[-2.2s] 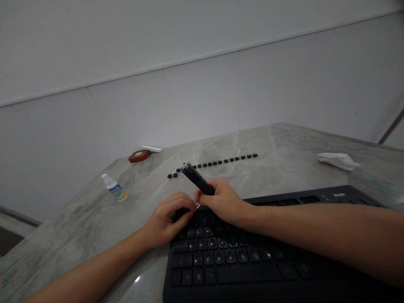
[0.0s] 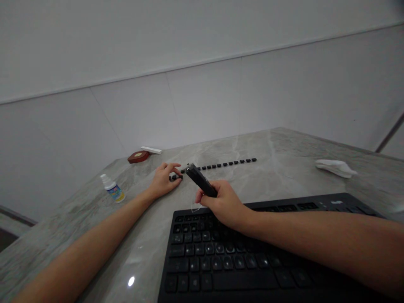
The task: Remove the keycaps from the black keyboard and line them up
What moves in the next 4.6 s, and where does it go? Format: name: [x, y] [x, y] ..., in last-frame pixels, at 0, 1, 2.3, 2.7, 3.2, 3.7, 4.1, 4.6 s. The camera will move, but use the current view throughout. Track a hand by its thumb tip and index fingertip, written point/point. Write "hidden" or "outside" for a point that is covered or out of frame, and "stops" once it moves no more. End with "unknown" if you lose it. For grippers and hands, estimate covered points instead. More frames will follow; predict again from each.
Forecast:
left hand: [178, 180]/[180, 170] [177, 179]/[181, 170] [169, 178]/[175, 174] [167, 175]/[172, 169] [170, 170]/[173, 168] [173, 167]/[175, 169] stops

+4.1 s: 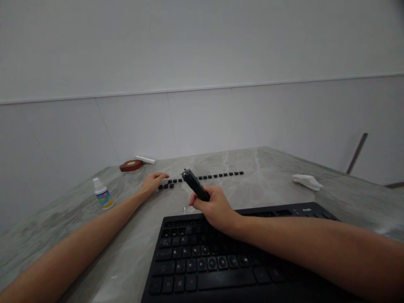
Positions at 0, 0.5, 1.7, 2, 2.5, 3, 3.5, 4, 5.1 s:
black keycap puller tool: [196, 186] [198, 183] [197, 185] [196, 185] [196, 186] [195, 186] [195, 186] [195, 186] [195, 226]
left hand: [167, 174]/[169, 177] [168, 173]/[170, 178] [168, 174]/[169, 181] [166, 174]/[169, 180] [168, 174]/[170, 180] [168, 174]/[170, 181] [167, 173]/[169, 179] [168, 174]/[169, 181] [180, 226]/[188, 228]
right hand: [195, 203]/[190, 207] [194, 201]/[192, 205] [195, 202]/[190, 206] [195, 202]/[190, 206] [195, 203]/[190, 207] [194, 203]/[190, 206] [195, 203]/[190, 206] [194, 203]/[190, 207] [203, 225]/[194, 219]

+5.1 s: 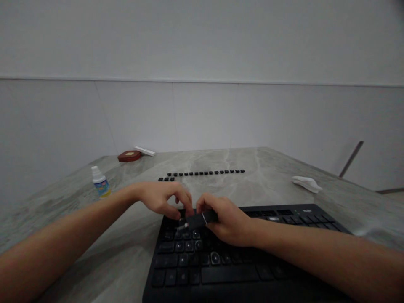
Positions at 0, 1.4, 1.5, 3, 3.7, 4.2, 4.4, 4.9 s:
black keycap puller tool: [199, 221] [230, 241] [230, 242] [212, 210] [192, 219] [198, 208] [203, 197] [196, 200]
left hand: [184, 220]/[192, 222] [186, 226]/[189, 232] [187, 226]/[189, 232] [197, 220]/[196, 220] [196, 217]/[191, 220] [196, 219]/[192, 218] [193, 225]/[191, 224] [187, 226]/[189, 234]
right hand: [207, 220]/[199, 214] [212, 238]/[205, 240] [212, 238]/[205, 240] [195, 226]/[208, 233] [203, 229]/[208, 231] [200, 223]/[208, 229] [200, 220]/[207, 224] [199, 225]/[206, 224]

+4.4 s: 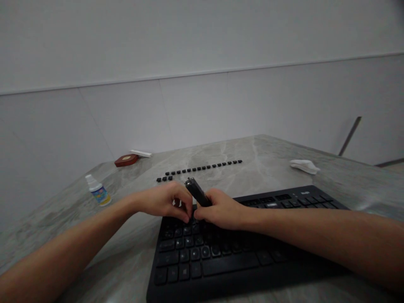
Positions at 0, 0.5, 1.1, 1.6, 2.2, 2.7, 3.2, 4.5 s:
black keycap puller tool: [199, 194] [192, 197] [201, 184] [215, 179] [218, 177] [215, 181] stops
black keycap: hidden hidden hidden [189, 201] [180, 179] [177, 179] [175, 176] [175, 176]
left hand: [191, 223]/[189, 222] [185, 224]/[187, 231] [193, 223]/[197, 230] [185, 207]/[203, 206] [180, 181]/[182, 181] [177, 181]/[178, 182] [175, 179]/[178, 168] [174, 178]/[177, 169]
right hand: [197, 217]/[205, 220] [198, 222]/[204, 220] [202, 210]/[208, 211] [207, 195]/[221, 200] [208, 192]/[224, 196] [208, 195]/[224, 198] stops

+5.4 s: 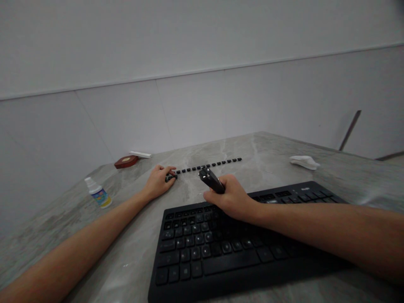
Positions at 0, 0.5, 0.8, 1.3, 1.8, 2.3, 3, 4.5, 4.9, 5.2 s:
black keycap puller tool: [212, 181] [212, 181] [211, 181] [211, 182] [206, 245] [196, 219] [197, 210] [197, 217] [197, 207] [200, 197]
left hand: [174, 178]/[177, 169] [174, 179]/[177, 170] [174, 179]/[177, 170] [171, 174]/[175, 171] [198, 218]/[197, 219] [199, 216]/[200, 215] [201, 213]/[202, 214] [203, 210]/[203, 211] [202, 212]/[203, 212] [204, 211]/[208, 203]

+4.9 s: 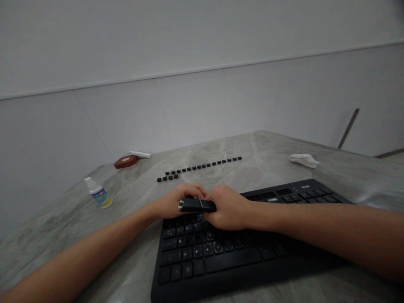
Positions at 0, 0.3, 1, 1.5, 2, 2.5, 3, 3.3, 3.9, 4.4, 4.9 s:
black keycap puller tool: [198, 205] [201, 195] [199, 201] [200, 190] [200, 191] [208, 183] [221, 170] [222, 169] [221, 171] stops
black keycap: hidden hidden hidden hidden hidden hidden [201, 195] [195, 188] [189, 182] [182, 175] [181, 175]
left hand: [204, 211]/[205, 210] [206, 210]/[209, 202] [205, 217]/[205, 211] [203, 220]/[201, 223] [206, 219]/[197, 225] [205, 218]/[205, 222] [202, 194]/[208, 191] [195, 189]/[197, 187] [188, 184]/[190, 178] [181, 177]/[180, 163] [180, 177]/[181, 164]
right hand: [210, 215]/[212, 219] [205, 211]/[212, 214] [205, 212]/[213, 217] [204, 212]/[209, 214] [204, 212]/[211, 214] [211, 205]/[218, 207] [215, 185]/[227, 190] [216, 185]/[229, 189] [215, 186]/[227, 190] stops

